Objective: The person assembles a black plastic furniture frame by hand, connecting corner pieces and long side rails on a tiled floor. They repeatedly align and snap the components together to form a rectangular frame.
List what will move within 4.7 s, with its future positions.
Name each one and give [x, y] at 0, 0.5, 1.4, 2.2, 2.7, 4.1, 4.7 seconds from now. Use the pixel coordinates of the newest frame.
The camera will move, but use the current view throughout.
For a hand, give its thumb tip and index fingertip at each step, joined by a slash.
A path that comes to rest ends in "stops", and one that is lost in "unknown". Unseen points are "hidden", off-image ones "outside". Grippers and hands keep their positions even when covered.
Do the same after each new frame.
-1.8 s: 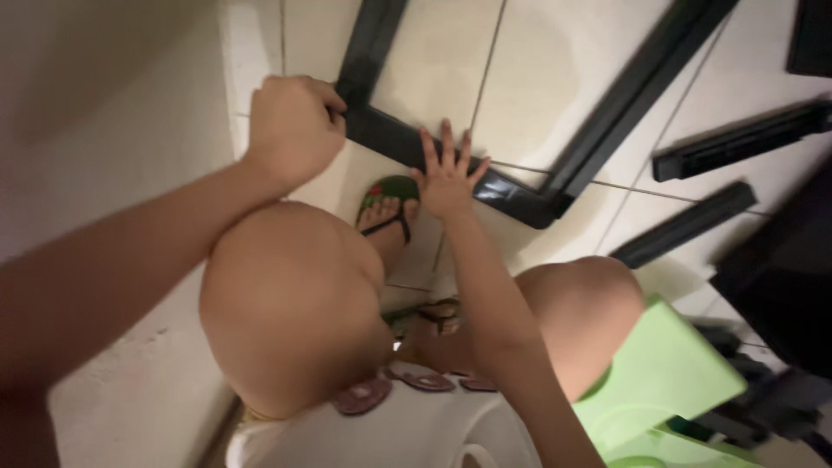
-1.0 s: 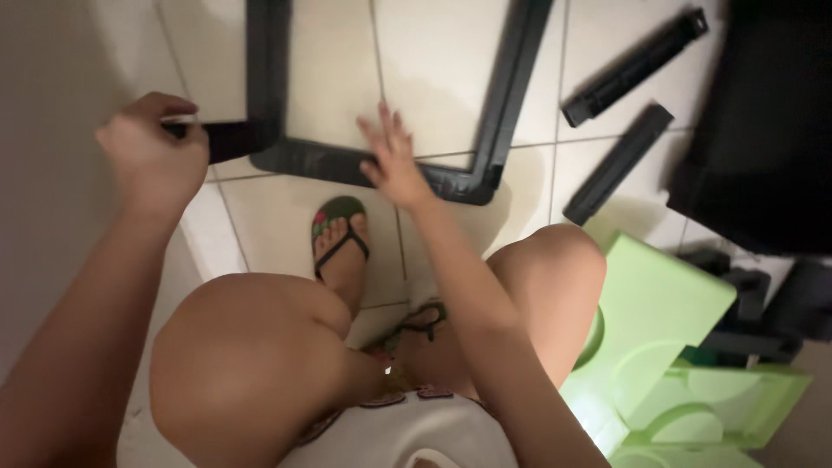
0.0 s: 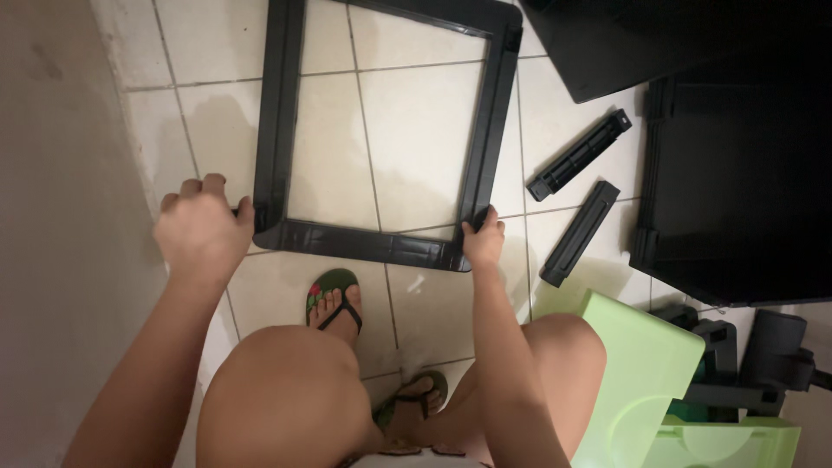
black rectangular plastic frame: [386, 124] [376, 176] [382, 129] [379, 135] [377, 147] stops
black plastic post: [580, 155] [580, 155] [580, 155] [565, 178] [520, 212] [533, 238] [516, 217]
left hand: [244, 201]/[219, 191] [261, 210]/[255, 189] [360, 240]/[374, 221] [384, 231]/[383, 208] [480, 201]/[528, 163] [543, 255]/[576, 223] [523, 181]/[521, 159]
right hand: [464, 225]/[492, 205] [465, 221]/[497, 188] [521, 186]/[549, 161] [552, 213]/[567, 210] [567, 266]/[543, 243] [491, 278]/[500, 244] [514, 266]/[530, 231]

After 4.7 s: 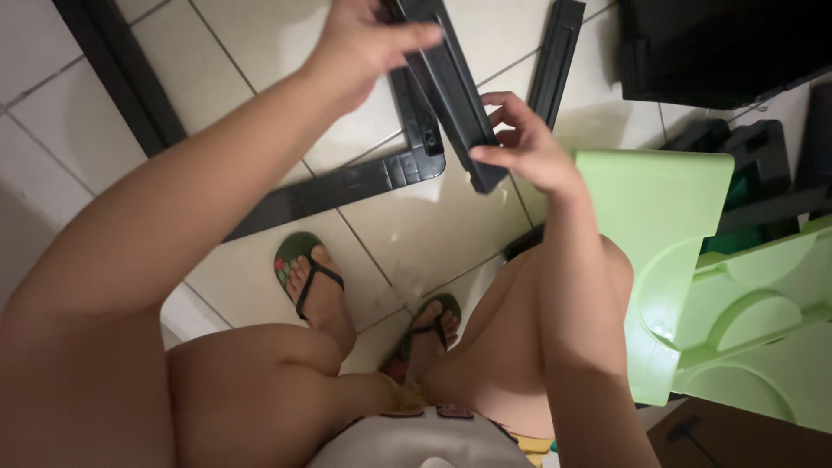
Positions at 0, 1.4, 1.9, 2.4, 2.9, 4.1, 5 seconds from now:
black rectangular plastic frame: [260, 85] [260, 85] [260, 85] [260, 85] [260, 85] [260, 85] [272, 64]
black plastic post: [451, 88] [477, 110] [473, 108] [465, 134] [456, 146] [455, 149] [455, 135]
left hand: [431, 34]/[420, 1] [491, 137]/[481, 86] [485, 138]/[479, 92] [512, 140]/[493, 130] [498, 141]/[483, 144] [445, 158]/[441, 135] [418, 145]/[421, 138]
right hand: [470, 154]/[475, 98] [439, 153]/[445, 136] [438, 151]/[449, 132] [449, 143]/[451, 118] [433, 154]/[434, 128] [441, 144]/[449, 122] [437, 126]/[432, 125]

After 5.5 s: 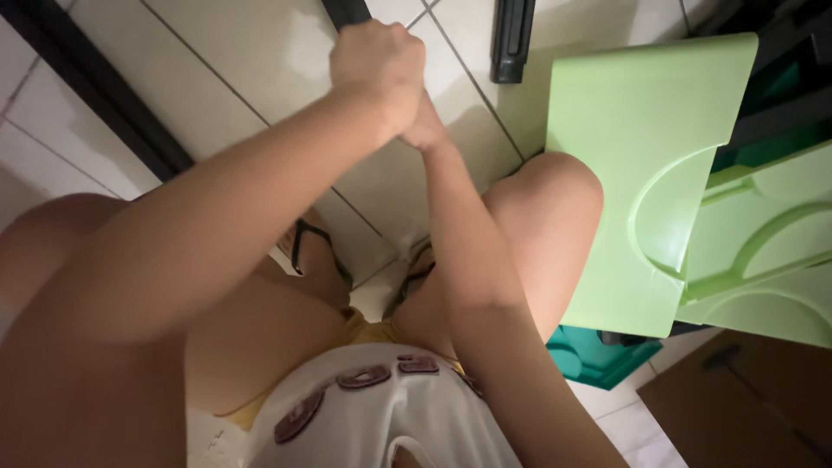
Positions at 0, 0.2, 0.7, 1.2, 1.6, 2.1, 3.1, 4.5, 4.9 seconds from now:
black rectangular plastic frame: [214, 65] [206, 65] [203, 68] [220, 52] [218, 64] [219, 69] [218, 52] [182, 97] [170, 64]
black plastic post: [111, 253] [111, 253] [111, 253] [111, 253] [111, 253] [111, 253] [111, 253] [111, 253] [69, 280]
black plastic post: [387, 94] [405, 109] [418, 102] [396, 81] [371, 77] [389, 74] [396, 90] [289, 82] [318, 135]
left hand: [393, 98]/[397, 87] [420, 104]/[423, 102] [433, 96]/[432, 88] [421, 84]/[425, 73] [404, 79]/[403, 66] [407, 61]/[411, 48] [371, 104]/[376, 95] [208, 287]/[166, 262] [177, 245]/[127, 222]
right hand: [377, 96]/[381, 79] [391, 80]/[390, 94] [389, 96]/[393, 97] [391, 74]/[400, 65] [413, 82]/[422, 79] [406, 92]/[418, 84] [400, 90]/[399, 62] [351, 85]/[333, 39] [377, 131]/[365, 82]

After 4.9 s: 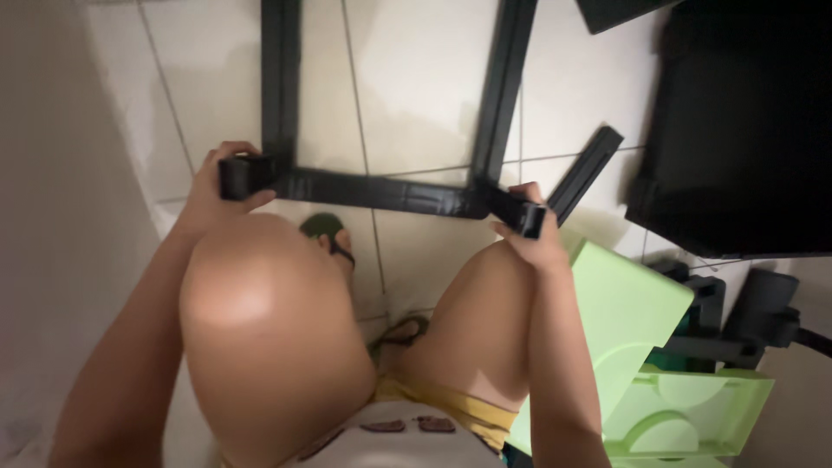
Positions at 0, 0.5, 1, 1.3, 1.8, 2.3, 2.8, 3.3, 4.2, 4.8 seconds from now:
black plastic post: [511, 208] [520, 228] stops
black plastic post: [584, 175] [583, 193] [548, 92] [490, 23] [476, 26] [510, 101] outside outside outside outside
left hand: [269, 194]/[251, 149] [225, 210]/[211, 168] [332, 84]/[315, 11] [470, 24]/outside [388, 6]/outside [451, 40]/[449, 79] [410, 151]/[407, 50] [408, 168]/[405, 69] [414, 166]/[413, 64] [417, 162]/[415, 63]
right hand: [493, 220]/[511, 189] [557, 197]/[607, 188] [529, 140]/[560, 104] [500, 84]/[535, 25] [520, 72]/outside [555, 104]/[532, 80] outside outside [593, 68]/outside outside

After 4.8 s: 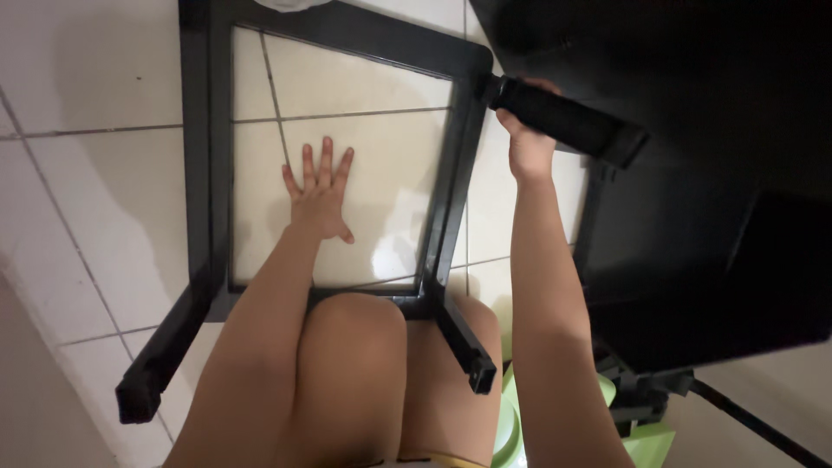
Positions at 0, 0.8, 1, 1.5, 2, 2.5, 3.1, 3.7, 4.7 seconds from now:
black rectangular plastic frame: [333, 162] [333, 162] [333, 162] [333, 162] [333, 162] [333, 162] [333, 162] [333, 162] [296, 202]
black plastic post: [566, 120] [543, 75] [545, 73] [539, 93] [535, 74] [500, 86] stops
light green plastic panel: [520, 423] [520, 423] [520, 423] [520, 423] [520, 423] [520, 423] [520, 423] outside [490, 395]
left hand: [350, 246]/[348, 150] [348, 240]/[346, 145] [349, 240]/[349, 144] [345, 243]/[347, 147] [347, 244]/[344, 150] [343, 242]/[339, 145] [323, 265]/[304, 244] [347, 331]/[342, 302] [368, 309]/[379, 277]
right hand: [499, 116]/[530, 82] [534, 109]/[573, 32] [599, 20]/[579, 22] [581, 52]/[557, 60] [571, 53]/[568, 41] [568, 242]/[606, 200] [487, 395]/[498, 369] [473, 420]/[501, 394] [500, 367]/[557, 364]

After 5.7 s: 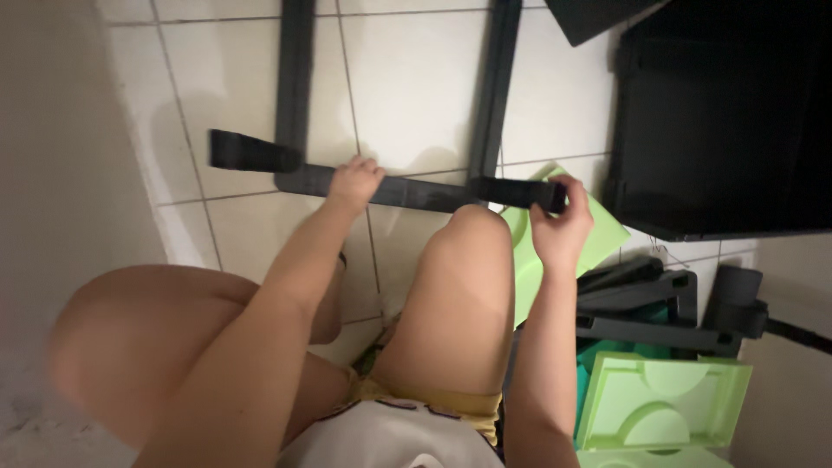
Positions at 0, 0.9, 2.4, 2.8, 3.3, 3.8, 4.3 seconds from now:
black plastic post: hidden outside outside outside [390, 11] outside outside
left hand: [363, 190]/[377, 175] [357, 37]/[361, 22] outside [357, 68]/[336, 60] [385, 27]/[372, 21] [365, 5]/outside outside
right hand: [532, 203]/[549, 179] [399, 105]/[413, 68] [389, 119]/[409, 55] stops

